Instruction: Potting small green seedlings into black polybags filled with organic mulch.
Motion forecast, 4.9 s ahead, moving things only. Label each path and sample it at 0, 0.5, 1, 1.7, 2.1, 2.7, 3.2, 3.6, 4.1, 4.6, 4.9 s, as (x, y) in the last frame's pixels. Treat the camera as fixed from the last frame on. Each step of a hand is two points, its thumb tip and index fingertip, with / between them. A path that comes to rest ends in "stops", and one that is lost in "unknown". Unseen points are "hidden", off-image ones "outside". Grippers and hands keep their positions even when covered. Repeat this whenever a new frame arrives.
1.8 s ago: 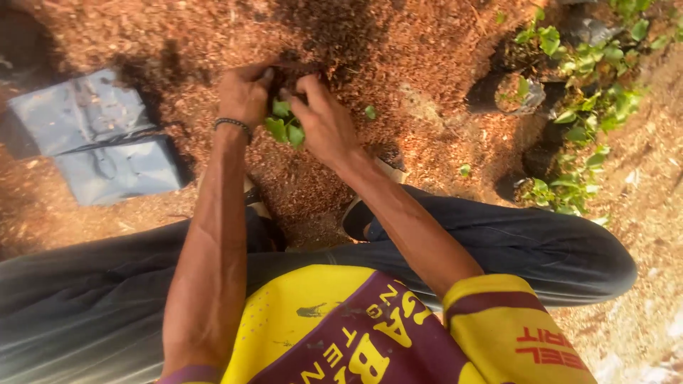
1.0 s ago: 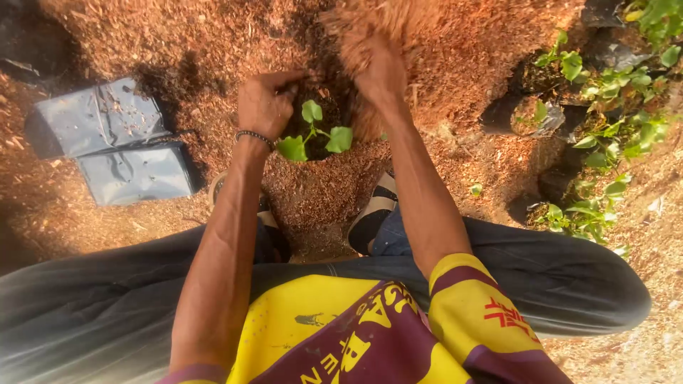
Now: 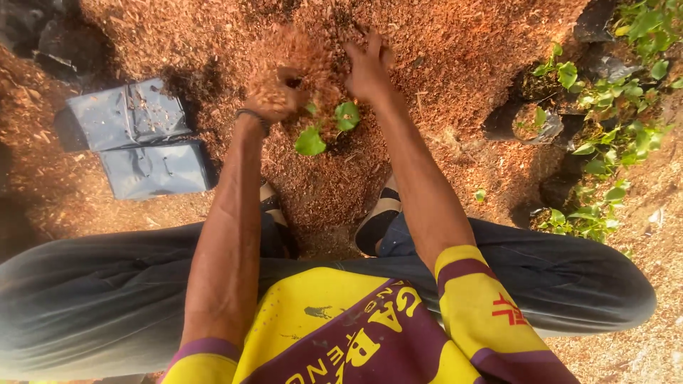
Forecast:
green seedling in black polybag: (323, 119) (323, 119) (325, 112) (327, 114) (331, 110) (338, 112) (324, 99) (328, 103) (324, 102) (323, 109) (319, 107)
left hand: (302, 68)/(305, 66) (300, 85)/(303, 82) (279, 67)/(277, 71) (313, 88)/(317, 69) (298, 87)/(300, 82) (329, 112)/(328, 103) (321, 115)/(310, 93) (309, 106)/(315, 83) (321, 109)/(302, 85) (319, 128)/(288, 75) (292, 113)/(293, 81)
right hand: (357, 83)/(345, 43) (299, 74)/(300, 50) (343, 90)/(338, 84) (350, 66)/(378, 33) (320, 65)/(319, 53) (363, 96)/(376, 75) (358, 71)/(355, 80) (349, 129)/(369, 102) (352, 109)/(345, 103) (356, 73)/(337, 26) (323, 94)/(306, 92)

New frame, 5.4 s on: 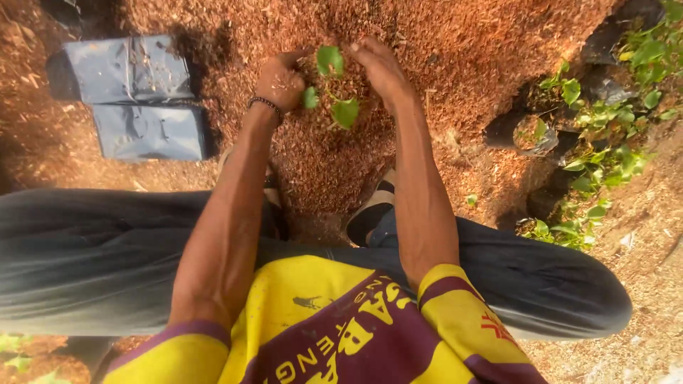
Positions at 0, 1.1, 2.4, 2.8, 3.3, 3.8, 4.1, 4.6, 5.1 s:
green seedling in black polybag: (333, 92) (333, 95) (332, 104) (343, 110) (341, 112) (349, 123) (346, 105) (340, 116) (333, 108)
left hand: (296, 87)/(307, 49) (305, 89)/(287, 60) (309, 93)/(291, 68) (334, 81)/(337, 73) (323, 85)/(300, 57) (351, 121)/(351, 90) (337, 105)/(336, 83) (331, 133)/(336, 104) (310, 84)/(307, 72)
right hand: (353, 51)/(361, 43) (361, 64)/(354, 73) (367, 113)/(353, 106) (362, 47)/(346, 50) (353, 28)/(340, 34) (350, 144)/(353, 133) (358, 114)/(368, 94) (328, 42)/(330, 46) (341, 46)/(331, 34)

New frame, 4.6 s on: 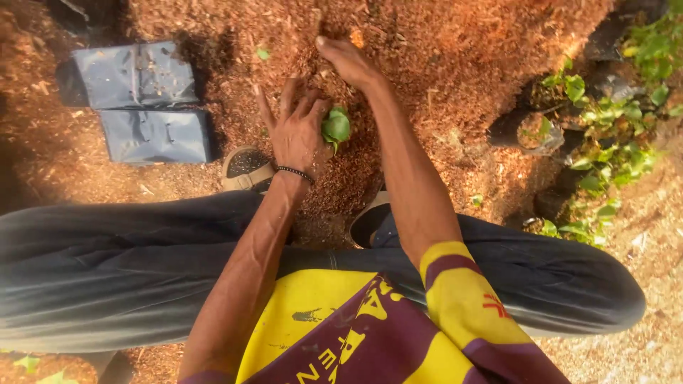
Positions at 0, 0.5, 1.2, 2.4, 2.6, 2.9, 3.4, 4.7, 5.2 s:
green seedling in black polybag: (334, 119) (325, 112) (324, 103) outside outside outside stops
black polybag: hidden hidden hidden hidden hidden hidden (172, 144) (301, 82) (327, 114)
left hand: (325, 136)/(330, 107) (303, 88)/(299, 76) (315, 88)/(299, 86) outside outside (63, 203)/(66, 192) (199, 162)/(183, 159) (271, 73)/(266, 74) (309, 94)/(312, 100)
right hand: (321, 45)/(323, 49) (332, 49)/(323, 37) (374, 59)/(369, 79) (345, 108)/(330, 114) (302, 128)/(305, 128) (264, 179)/(246, 166) (265, 151)/(260, 123) (338, 88)/(328, 83) (315, 92)/(301, 91)

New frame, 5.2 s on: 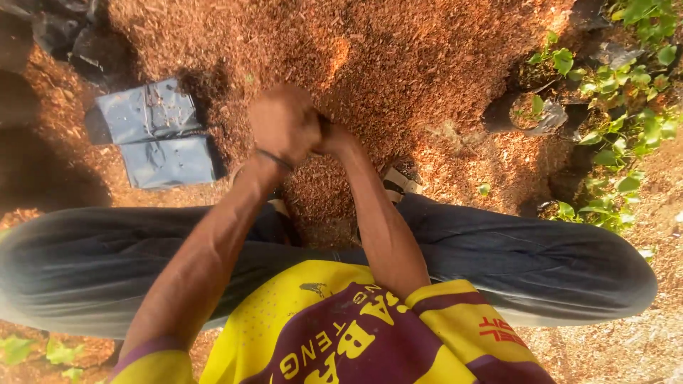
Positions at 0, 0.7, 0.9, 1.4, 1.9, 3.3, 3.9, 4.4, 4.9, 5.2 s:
black polybag: (320, 126) (14, 42) (204, 76) (218, 117) (263, 99) (312, 110) (308, 113) (313, 92) (309, 117) (321, 96)
left hand: (301, 109)/(304, 114) (28, 67)/(20, 62) (180, 98)/(178, 91) (204, 132)/(172, 94) (234, 74)/(236, 68) (300, 125)/(287, 118) (287, 106)/(275, 105) (264, 83)/(269, 70) (277, 111)/(268, 115) (293, 107)/(287, 105)
right hand: (308, 106)/(294, 106) (224, 95)/(197, 71) (267, 91)/(261, 57) (317, 98)/(312, 76) (337, 95)/(363, 45) unknown

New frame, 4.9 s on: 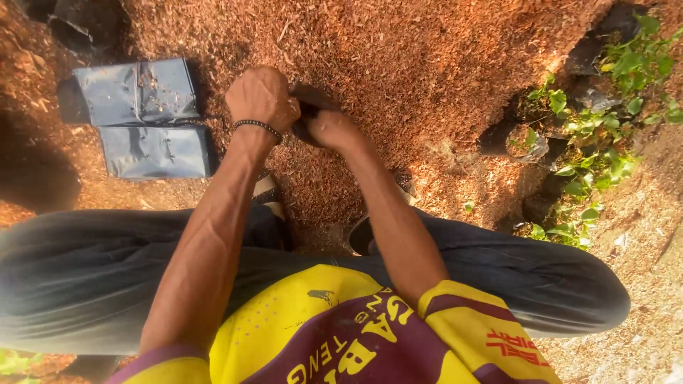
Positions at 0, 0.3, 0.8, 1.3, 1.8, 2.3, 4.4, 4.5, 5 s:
black polybag: (312, 113) (326, 93) (330, 96) (339, 90) (333, 101) (326, 99) (329, 104) (328, 89) (332, 90)
left hand: (282, 102)/(272, 106) (298, 101)/(292, 98) (300, 85)/(291, 70) (304, 86)/(287, 85) (298, 90)/(277, 76) (299, 102)/(290, 102) (295, 85)/(285, 65) (294, 90)/(281, 78) (296, 82)/(280, 75)
right hand: (303, 110)/(298, 104) (323, 95)/(317, 79) (319, 102)/(314, 102) (329, 106)/(323, 107) (324, 103)/(327, 106) (321, 101)/(321, 106) (330, 95)/(336, 105) (325, 85)/(329, 97) (321, 89)/(312, 87)

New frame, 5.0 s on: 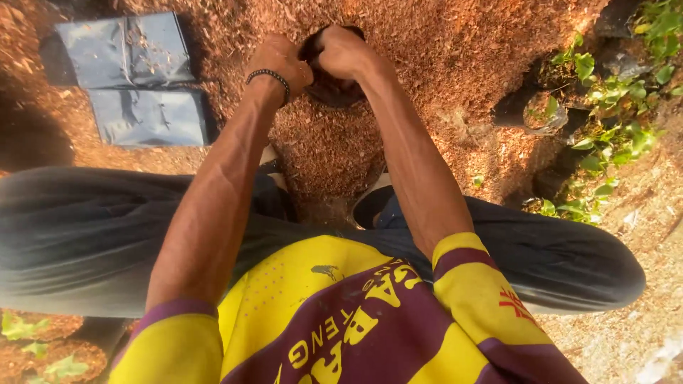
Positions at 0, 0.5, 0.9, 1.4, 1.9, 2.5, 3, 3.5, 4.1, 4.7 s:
black polybag: (334, 70) (328, 65) (337, 63) (343, 83) (345, 92) (349, 94) (331, 88) (334, 83) (334, 69) (334, 81)
left hand: (297, 63)/(282, 56) (296, 68)/(284, 77) (298, 48)/(271, 29) (319, 71)/(309, 80) (329, 72)/(308, 50) (319, 75)/(326, 46) (313, 63)/(324, 41) (303, 53)/(313, 46) (318, 52)/(316, 19) (309, 58)/(298, 62)
right hand: (323, 70)/(314, 69) (330, 92)/(331, 93) (330, 141)/(332, 130) (412, 28)/outside (414, 54)/(409, 39) (405, 93)/(445, 85) (384, 42)/(367, 37) (367, 48)/(355, 42) (355, 58)/(370, 17) (340, 80)/(342, 59)

